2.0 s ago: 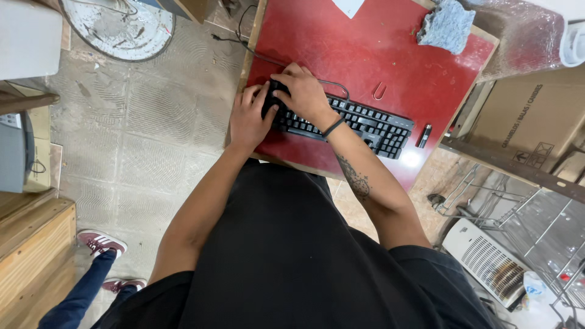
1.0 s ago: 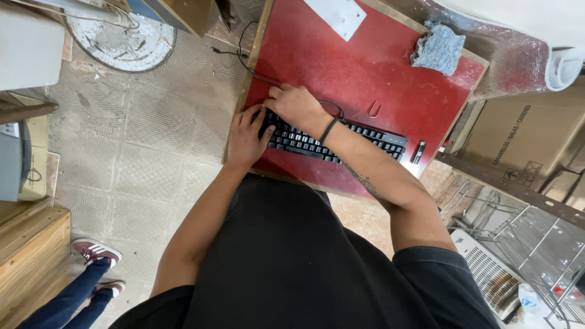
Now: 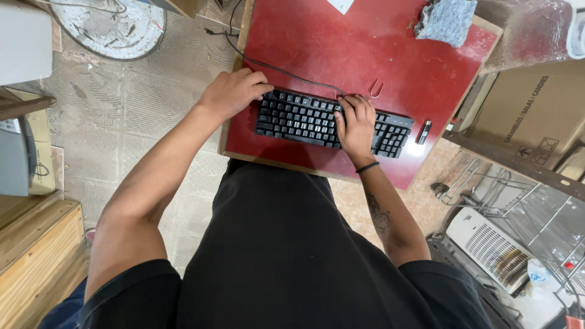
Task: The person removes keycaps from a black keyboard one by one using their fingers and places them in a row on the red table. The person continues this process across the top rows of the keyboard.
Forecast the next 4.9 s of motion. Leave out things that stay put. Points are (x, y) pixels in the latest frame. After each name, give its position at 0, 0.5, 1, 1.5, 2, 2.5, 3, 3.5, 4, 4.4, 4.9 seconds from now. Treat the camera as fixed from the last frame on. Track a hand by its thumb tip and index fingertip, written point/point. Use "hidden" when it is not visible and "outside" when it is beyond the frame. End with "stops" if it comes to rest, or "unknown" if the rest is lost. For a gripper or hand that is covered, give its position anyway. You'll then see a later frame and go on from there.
black keycap: (270, 94) (266, 90) (265, 90) (263, 90) (261, 90) (266, 84) (272, 78) (279, 70) (283, 73) (275, 17) outside
left hand: (265, 91)/(266, 88) (247, 81)/(267, 85) (254, 87)/(258, 93) (256, 84)/(256, 85) (256, 94)/(257, 83) (249, 82)/(254, 87) (245, 78)/(256, 81) (287, 69)/(278, 67) (280, 72)/(284, 64) (278, 26)/(282, 15) (285, 2)/outside
right hand: (334, 111)/(338, 98) (335, 102)/(335, 89) (331, 101)/(332, 89) (330, 101)/(331, 90) (329, 100)/(332, 89) (333, 99)/(334, 88) (333, 99)/(334, 87) (311, 76)/(310, 68) (280, 77)/(286, 48) (339, 87)/(339, 83) (350, 98)/(349, 96)

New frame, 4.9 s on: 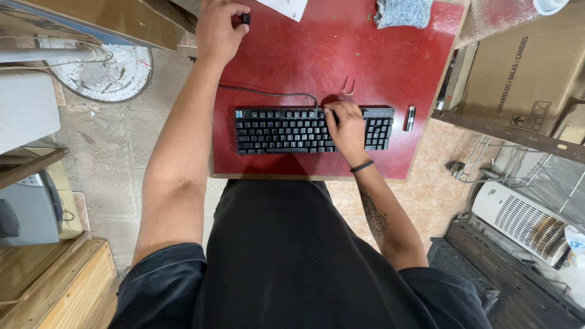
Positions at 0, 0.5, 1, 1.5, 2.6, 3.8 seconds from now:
left hand: (250, 26)/(249, 10) (235, 84)/(237, 75) (248, 121)/(246, 107) (252, 124)/(246, 107) (254, 131)/(251, 114) (260, 113)/(258, 105)
right hand: (327, 109)/(326, 107) (327, 111)/(325, 108) (260, 118)/(255, 105) (260, 117)/(257, 109) (256, 125)/(259, 112) (258, 117)/(256, 107)

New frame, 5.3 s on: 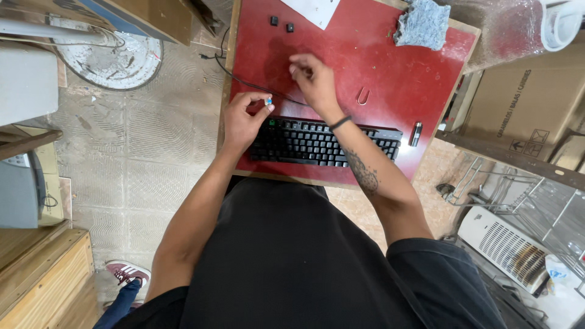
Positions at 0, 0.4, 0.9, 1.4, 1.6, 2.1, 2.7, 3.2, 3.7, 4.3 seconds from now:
black keycap: (295, 125) (295, 125) (295, 125) (295, 125) (295, 125) (295, 125) (282, 127) (283, 125) (296, 109) (309, 37)
blue keyboard switch: (269, 101) (278, 116) hidden hidden hidden hidden hidden hidden hidden (260, 120)
left hand: (271, 104)/(269, 96) (277, 121)/(276, 111) (266, 121)/(264, 113) (267, 120)/(268, 114) (268, 121)/(267, 115) (266, 118)/(269, 115) (273, 119)/(272, 115) (273, 120)/(271, 115) (273, 120)/(274, 115) (264, 97)/(265, 92)
right hand: (295, 66)/(294, 56) (278, 120)/(277, 108) (277, 125)/(277, 123) (276, 124)/(276, 122) (278, 124)/(277, 121) (298, 110)/(294, 105) (284, 131)/(281, 119) (280, 125)/(284, 118) (294, 110)/(290, 101) (307, 40)/(307, 31)

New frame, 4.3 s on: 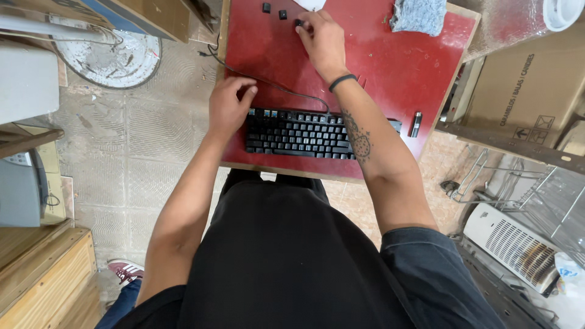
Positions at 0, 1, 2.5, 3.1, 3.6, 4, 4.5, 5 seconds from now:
black keycap: (298, 23) (294, 18) (295, 16) (285, 14) stops
left hand: (255, 88)/(256, 84) (283, 23)/(284, 9) (282, 21)/(283, 8) (275, 20)/(275, 5) (265, 16)/outside (264, 18)/outside (268, 113)/(271, 103) (275, 117)/(277, 112)
right hand: (298, 30)/(297, 20) (295, 27)/(296, 12) (297, 23)/(297, 9) (289, 22)/(287, 8) (287, 24)/(287, 8) (289, 28)/(290, 8) (289, 109)/(286, 102) (284, 120)/(284, 112)

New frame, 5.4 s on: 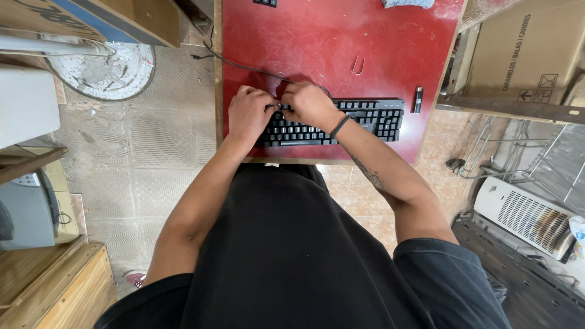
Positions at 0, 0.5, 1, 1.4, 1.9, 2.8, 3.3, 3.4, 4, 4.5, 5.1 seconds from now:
black keycap: (284, 107) (297, 81) (286, 9) (280, 7) stops
black keycap: (291, 105) (291, 105) (291, 105) (291, 105) (291, 105) (291, 105) (291, 105) (293, 102) (293, 102) (294, 100) (299, 66)
left hand: (275, 106)/(274, 103) (278, 106)/(277, 100) (248, 96)/(248, 92) (257, 30)/(250, 9) (267, 9)/outside (261, 85)/(259, 73) (273, 120)/(274, 103) (275, 118)/(275, 101) (286, 102)/(282, 98) (284, 102)/(279, 99) (283, 89)/(282, 83)
right hand: (283, 111)/(286, 103) (296, 90)/(293, 76) (285, 15)/(285, 4) (286, 18)/(288, 2) (283, 11)/outside (299, 80)/(294, 71) (293, 110)/(291, 97) (293, 106)/(292, 96) (292, 106)/(297, 102) (292, 103)/(294, 94) (296, 73)/(296, 57)

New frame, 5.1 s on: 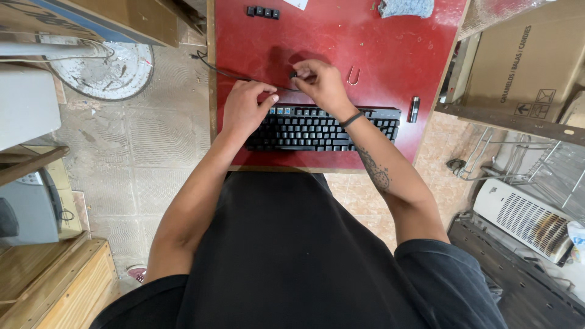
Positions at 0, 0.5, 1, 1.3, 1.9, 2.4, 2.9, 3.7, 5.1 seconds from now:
black keycap: (293, 75) (286, 15) stops
black keycap: (299, 111) (299, 111) (299, 111) (299, 111) (299, 111) (299, 112) (299, 113) (299, 112) (306, 96)
left hand: (277, 99)/(277, 92) (254, 94)/(254, 89) (262, 93)/(261, 88) (270, 107)/(269, 96) (292, 121)/(289, 108) (292, 118)/(288, 110) (291, 120)/(290, 110) (291, 119)/(290, 108) (294, 116)/(291, 103)
right hand: (291, 82)/(291, 66) (288, 22)/(286, 10) (286, 25)/(283, 8) (305, 49)/(302, 38) (298, 116)/(296, 104) (298, 114)/(304, 111) (298, 116)/(302, 110) (301, 117)/(298, 108) (307, 105)/(305, 91)

